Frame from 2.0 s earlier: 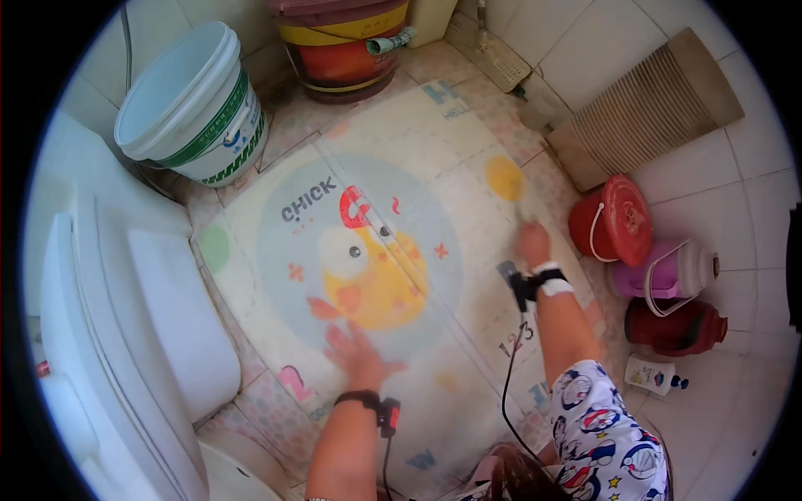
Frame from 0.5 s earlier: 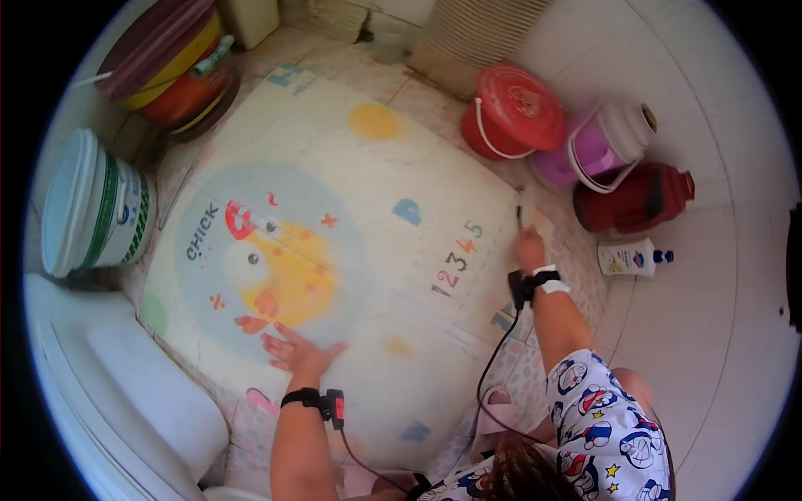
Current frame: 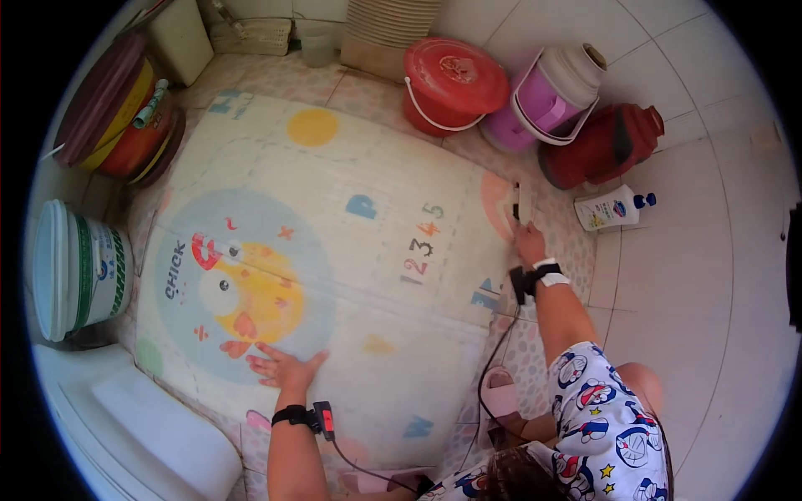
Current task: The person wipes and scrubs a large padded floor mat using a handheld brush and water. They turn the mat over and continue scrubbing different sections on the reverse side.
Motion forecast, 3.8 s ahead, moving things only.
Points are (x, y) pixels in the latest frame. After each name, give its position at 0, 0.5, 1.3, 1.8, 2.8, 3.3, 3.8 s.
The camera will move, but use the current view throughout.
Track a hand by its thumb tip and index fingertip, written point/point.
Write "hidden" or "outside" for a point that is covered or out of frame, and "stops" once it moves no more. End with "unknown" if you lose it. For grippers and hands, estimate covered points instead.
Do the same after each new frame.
long-handled scrub brush: (523, 205) (510, 237) (500, 276) (459, 250) (339, 289) (457, 316) (242, 270)
right hand: (517, 230)/(516, 230) (521, 264)/(526, 253) (492, 295)/(485, 308) (464, 281)/(470, 268) (376, 299)/(363, 276) (482, 325)/(465, 302) (311, 299)/(289, 273)

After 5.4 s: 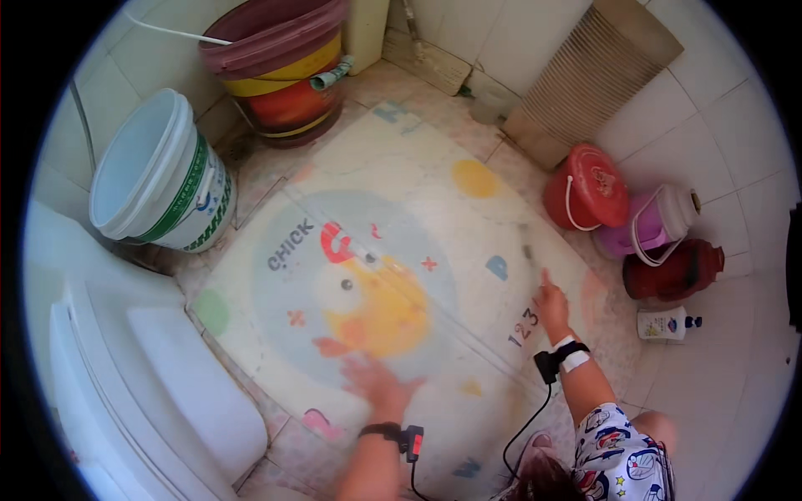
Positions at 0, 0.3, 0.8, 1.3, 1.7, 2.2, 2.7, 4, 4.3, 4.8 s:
cream cartoon padded floor mat: (420, 296) (420, 296) (420, 296) (420, 296) (438, 298) (431, 308) (437, 318) (463, 255) (455, 281) (500, 254)
long-handled scrub brush: (531, 248) (395, 251) (592, 315) (597, 314) (634, 327) (667, 339) (686, 395) (714, 346) (695, 380) (698, 440)
left hand: (427, 380)/(359, 352) (424, 381)/(358, 351) (428, 374)/(364, 345) (399, 384)/(369, 352) (399, 401)/(370, 367) (395, 390)/(367, 359) (428, 364)/(412, 334) (350, 343)/(331, 302) (369, 337)/(369, 308) (461, 343)/(438, 291)
right hand: (537, 291)/(538, 268) (440, 294)/(435, 271) (580, 354)/(586, 350) (578, 342)/(573, 347) (595, 345)/(584, 342) (621, 351)/(611, 339) (639, 377)/(637, 358) (659, 361)/(659, 337) (637, 393)/(646, 358) (650, 408)/(663, 388)

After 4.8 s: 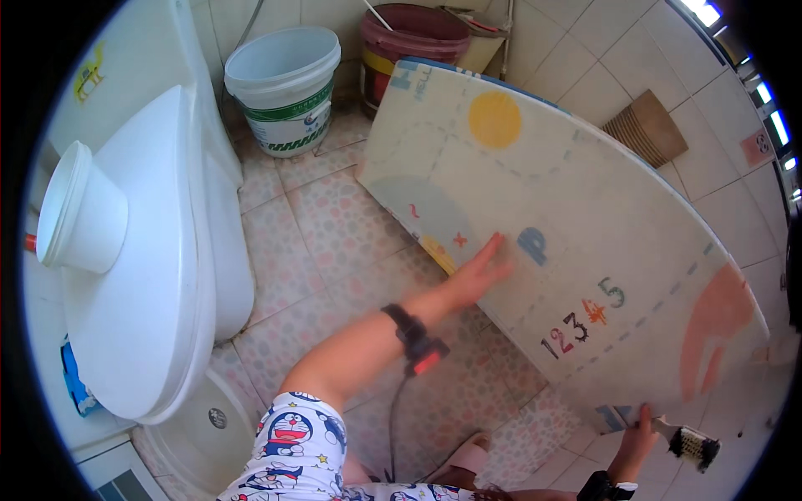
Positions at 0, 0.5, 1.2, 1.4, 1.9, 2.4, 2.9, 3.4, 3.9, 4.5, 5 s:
cream cartoon padded floor mat: (545, 219) (499, 239) (492, 273) (479, 268) (450, 281) (446, 267) stops
long-handled scrub brush: (689, 445) (548, 417) (555, 415) (563, 403) (519, 366) (517, 363) (513, 306) (476, 287) (467, 293) (480, 293) (486, 305)
white plastic wash basin: (207, 426) (207, 426) (207, 426) (207, 426) (207, 426) (207, 426) (207, 426) (182, 452) (206, 448) (233, 433) (233, 422)
left hand: (505, 267)/(492, 236) (443, 272)/(416, 231) (444, 287)/(439, 264) (416, 301)/(410, 274) (355, 332)/(346, 321) (325, 338)/(304, 323) (307, 325)/(314, 338) (252, 414)/(229, 406) (281, 431)/(267, 428) (300, 380)/(289, 394) (251, 433)/(257, 437)
right hand: (641, 408)/(653, 395) (569, 414)/(575, 394) (578, 416)/(576, 410) (586, 419)/(586, 421) (531, 400)/(529, 407) (523, 393)/(526, 389) (521, 345)/(514, 352) (492, 322)/(483, 331) (487, 327)/(479, 337) (502, 327)/(492, 332) (510, 333)/(501, 340)

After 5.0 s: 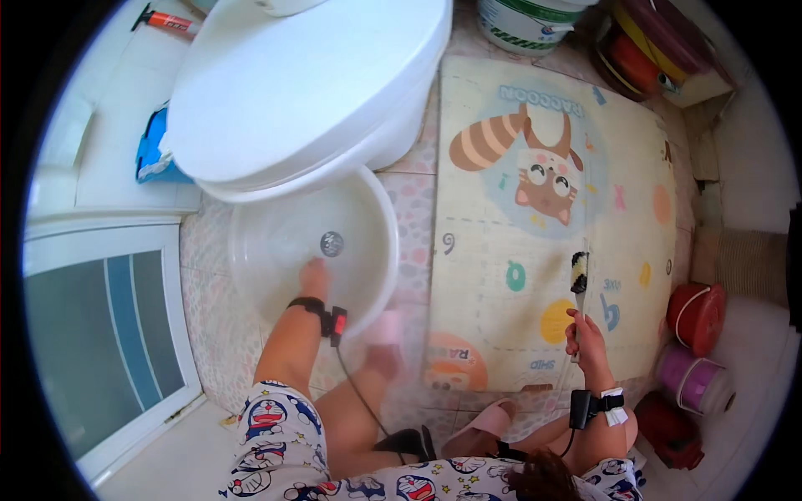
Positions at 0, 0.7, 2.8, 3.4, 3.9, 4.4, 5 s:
long-handled scrub brush: (579, 277) (601, 264) (643, 299) (604, 267) (613, 265) (629, 287) (588, 267)
left hand: (319, 256)/(322, 262) (540, 168)/(536, 172) (361, 189)/(366, 194) (311, 239)/(314, 246) (478, 271)/(480, 279) (408, 203)/(410, 205) (300, 241)/(308, 242)
right hand: (579, 314)/(569, 313) (592, 302)/(579, 301) (629, 329)/(616, 324) (602, 308)/(587, 307) (612, 305)/(593, 302) (622, 326)/(607, 322) (596, 315)/(580, 314)

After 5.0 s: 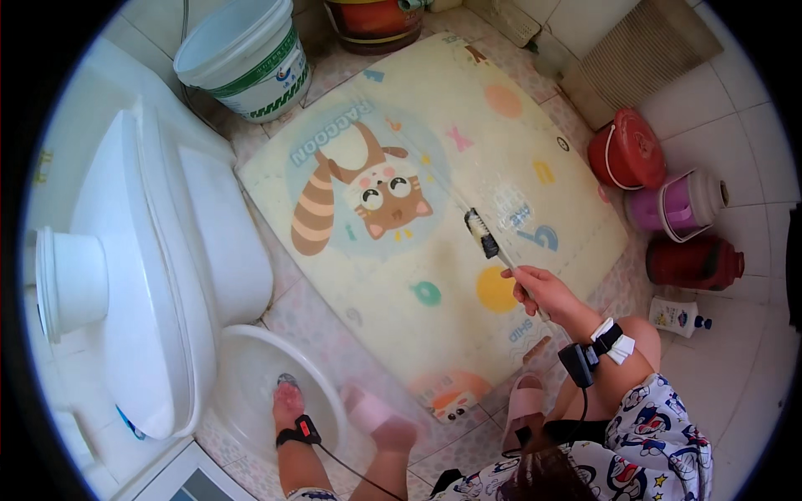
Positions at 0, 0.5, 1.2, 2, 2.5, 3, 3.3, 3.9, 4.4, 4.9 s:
long-handled scrub brush: (484, 237) (509, 207) (543, 213) (488, 231) (519, 215) (537, 253) (552, 250) (572, 172) (568, 166) (563, 186)
left hand: (279, 386)/(285, 383) (349, 216)/(366, 205) (278, 305)/(287, 303) (275, 374)/(276, 377) (299, 111)/(332, 111) (391, 289)/(344, 275) (411, 284)/(348, 273) (422, 287)/(357, 274) (413, 290)/(349, 278) (413, 290)/(350, 278)
right hand: (525, 270)/(512, 279) (534, 250)/(519, 256) (566, 251)/(549, 259) (521, 265)/(507, 274) (550, 255)/(532, 261) (563, 291)/(556, 283) (561, 279)/(565, 261) (566, 203)/(567, 190) (560, 201)/(562, 186) (564, 215)/(568, 200)

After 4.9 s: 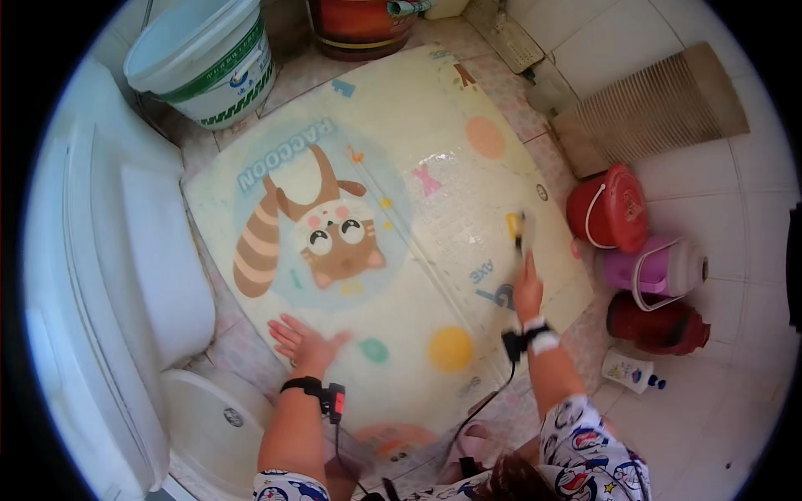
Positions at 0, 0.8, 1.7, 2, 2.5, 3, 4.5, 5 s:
long-handled scrub brush: (525, 235) (458, 304) (330, 184) (370, 240) (327, 175) (313, 200) (417, 286) (456, 335)
right hand: (522, 268)/(528, 251) (484, 327)/(474, 303) (360, 233)/(354, 208) (404, 266)/(390, 242) (363, 216)/(354, 198) (358, 235)/(342, 214) (451, 310)/(435, 289) (481, 351)/(469, 332)

